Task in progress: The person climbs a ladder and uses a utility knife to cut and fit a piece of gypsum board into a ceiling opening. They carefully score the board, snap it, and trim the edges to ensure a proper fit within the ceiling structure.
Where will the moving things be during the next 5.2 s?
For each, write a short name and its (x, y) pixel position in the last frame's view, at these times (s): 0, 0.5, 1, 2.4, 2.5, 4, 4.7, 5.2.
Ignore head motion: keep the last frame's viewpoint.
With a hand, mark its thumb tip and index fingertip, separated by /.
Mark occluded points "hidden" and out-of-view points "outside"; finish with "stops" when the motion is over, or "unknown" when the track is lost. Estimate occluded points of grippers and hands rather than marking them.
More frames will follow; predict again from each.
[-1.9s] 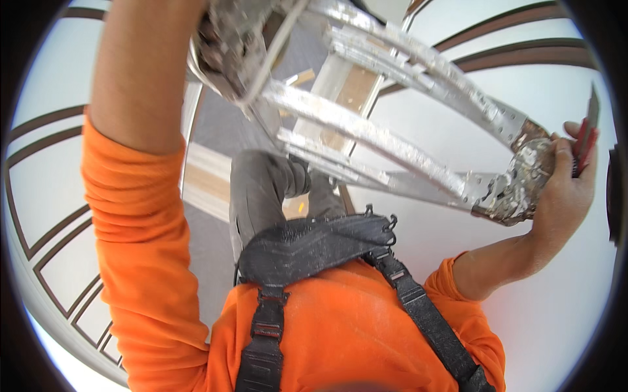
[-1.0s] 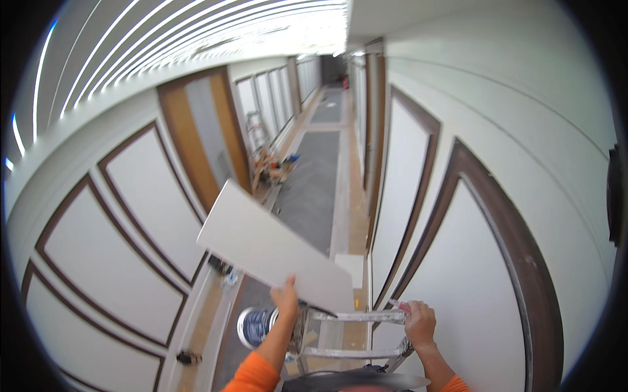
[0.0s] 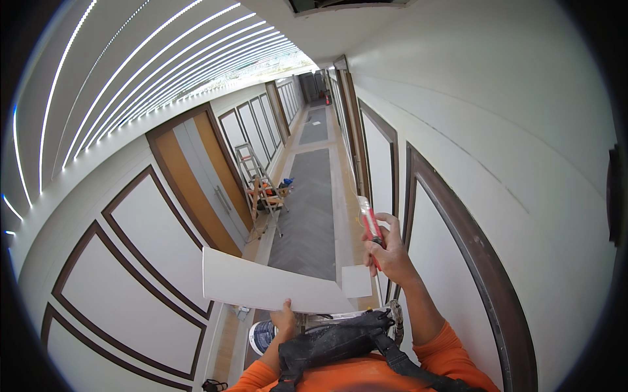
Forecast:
red utility knife: (372, 227) (347, 192) (352, 196) (265, 285) (265, 284) (304, 23) stops
gypsum board piece: (273, 286) (248, 242) (180, 246) (164, 286) (167, 285) (192, 278) (207, 269) (203, 270)
left hand: (286, 297)/(279, 297) (230, 255)/(227, 256) (160, 214)/(177, 223) (243, 284)/(261, 274) (245, 283)/(261, 273) (228, 288)/(256, 280) (233, 283)/(266, 275) (230, 286)/(264, 277)
right hand: (369, 241)/(375, 217) (350, 210)/(352, 197) (352, 205)/(354, 196) (277, 295)/(269, 286) (278, 294)/(272, 284) (291, 30)/(298, 32) (288, 29)/(292, 31) (286, 29)/(289, 30)

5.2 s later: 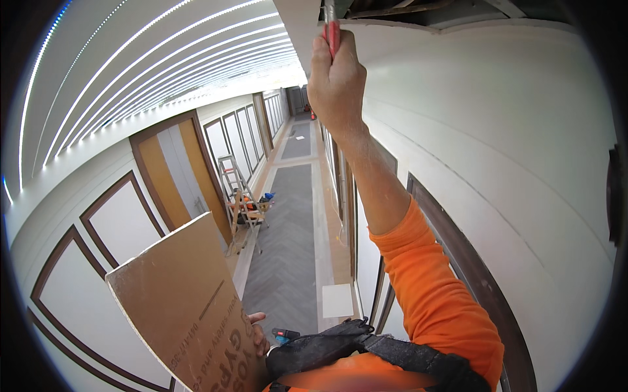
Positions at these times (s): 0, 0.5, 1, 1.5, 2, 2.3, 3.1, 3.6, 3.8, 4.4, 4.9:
red utility knife: (333, 34) (332, 53) (328, 49) (325, 47) (323, 45) (340, 83) (340, 66) (325, 51) (334, 61) (334, 90) (324, 56)
right hand: (314, 43)/(316, 45) (316, 53)/(318, 54) (318, 51)/(322, 51) (317, 53)/(321, 54) (316, 50)/(320, 51) (331, 78)/(334, 78) (326, 69)/(329, 69) (315, 57)/(318, 59) (317, 61)/(321, 63) (319, 77)/(323, 77) (315, 58)/(317, 59)

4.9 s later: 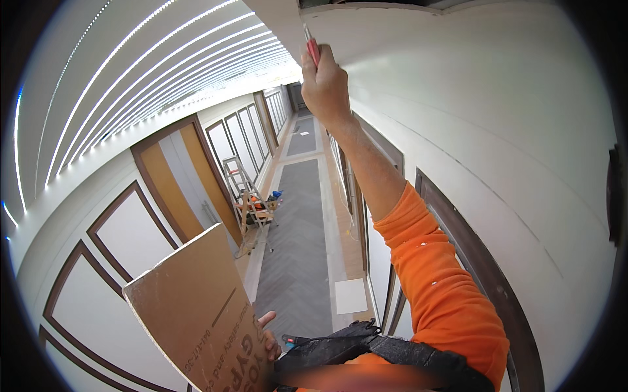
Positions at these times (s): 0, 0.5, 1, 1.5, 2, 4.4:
red utility knife: (313, 50) (302, 38) (306, 35) (304, 38) (306, 37) (277, 43)
right hand: (303, 53)/(306, 54) (293, 47)/(299, 47) (294, 40)/(301, 40) (296, 45)/(300, 45) (294, 44)/(298, 44) (267, 48)/(273, 47)

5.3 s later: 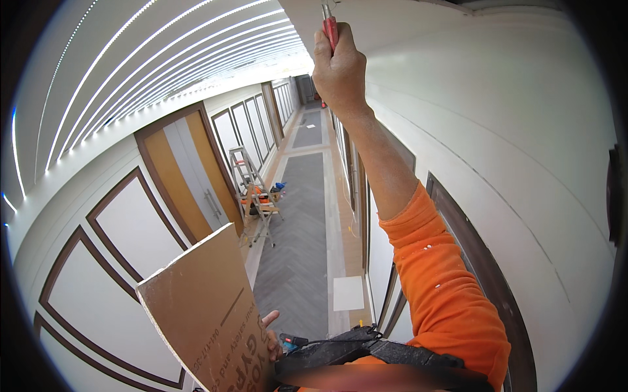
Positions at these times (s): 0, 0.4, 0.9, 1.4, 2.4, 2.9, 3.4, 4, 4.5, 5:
red utility knife: (330, 30) (332, 31) (339, 39) (328, 32) (330, 29) (343, 45) (329, 34) (338, 40) (333, 41) hidden
gypsum board piece: (210, 314) (207, 317) (205, 320) (212, 313) (206, 318) (206, 320) (206, 320) (202, 321) (205, 316) (186, 343)
left hand: (238, 322)/(276, 311) (238, 324)/(277, 312) (238, 323)/(277, 311) (238, 321)/(276, 310) (239, 326)/(278, 313) (243, 328)/(282, 315) (241, 329)/(280, 316) (240, 328)/(278, 314) (248, 325)/(285, 311) (260, 338)/(286, 315)
right hand: (317, 34)/(322, 35) (321, 38)/(324, 38) (327, 42)/(330, 43) (318, 34)/(321, 36) (323, 36)/(326, 38) (331, 46)/(335, 47) (321, 36)/(324, 39) (325, 44)/(318, 44) (317, 33)/(313, 41) (380, 45)/(375, 39)

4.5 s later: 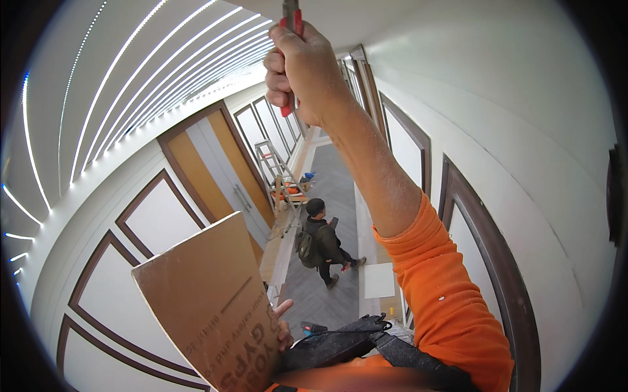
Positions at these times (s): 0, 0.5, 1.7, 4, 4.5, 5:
red utility knife: (291, 34) hidden (323, 47) (298, 42) (301, 38) (322, 36)
gypsum board piece: (214, 306) (194, 330) (220, 312) hidden hidden (228, 311)
left hand: (253, 316)/(291, 303) (263, 328)/(293, 308) (256, 319)/(292, 308) unknown
right hand: (273, 31)/(272, 39) (338, 27)/(337, 22) (316, 56)/(320, 53) (298, 60)/(306, 53) (305, 60)/(313, 51) (301, 36)/(313, 33)

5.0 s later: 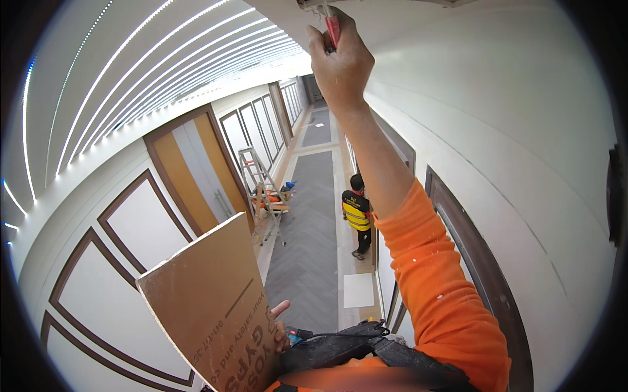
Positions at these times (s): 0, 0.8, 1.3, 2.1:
red utility knife: (332, 29) (340, 46) (349, 75) hidden
gypsum board piece: (214, 306) (212, 301) (221, 301) (231, 245)
left hand: (246, 312)/(285, 304) (246, 308)/(286, 299) (257, 316)/(291, 309) (276, 289)/(310, 291)
right hand: (312, 27)/(323, 26) (331, 52)/(332, 53) (338, 78)/(335, 76) unknown

